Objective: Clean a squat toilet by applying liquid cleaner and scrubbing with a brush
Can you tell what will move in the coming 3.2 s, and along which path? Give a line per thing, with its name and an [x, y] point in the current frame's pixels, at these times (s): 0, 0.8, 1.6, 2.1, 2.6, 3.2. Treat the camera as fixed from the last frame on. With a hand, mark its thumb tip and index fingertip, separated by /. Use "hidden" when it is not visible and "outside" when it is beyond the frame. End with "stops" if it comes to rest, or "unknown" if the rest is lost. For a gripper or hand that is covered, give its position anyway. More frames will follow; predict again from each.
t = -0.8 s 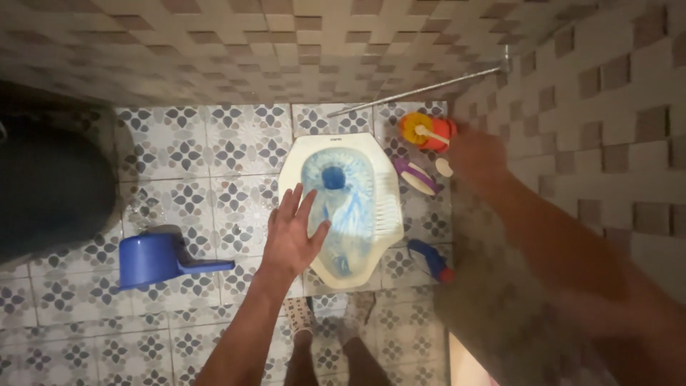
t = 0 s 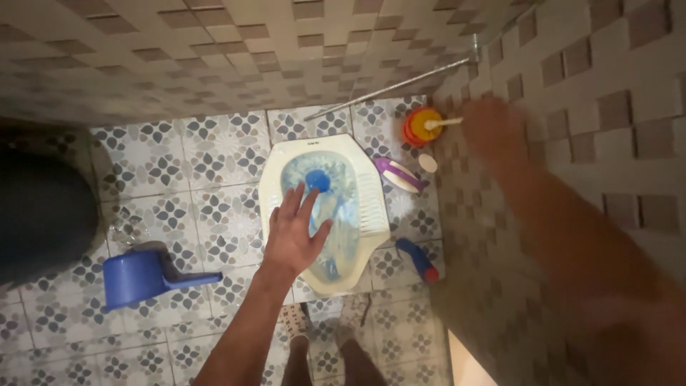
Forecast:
toilet brush with cream handle and yellow cap: [434, 124] [451, 116] [445, 112] [439, 109] [444, 111] [448, 128]
left hand: [330, 223]/[316, 190] [327, 225]/[312, 193] [327, 227]/[311, 192] [326, 226]/[309, 192] [320, 230]/[305, 196] [250, 266]/[212, 213]
right hand: [471, 114]/[479, 120] [496, 101]/[505, 103] [495, 76]/[502, 80] [457, 95]/[457, 88] [470, 89]/[473, 89] [503, 136]/[504, 119]

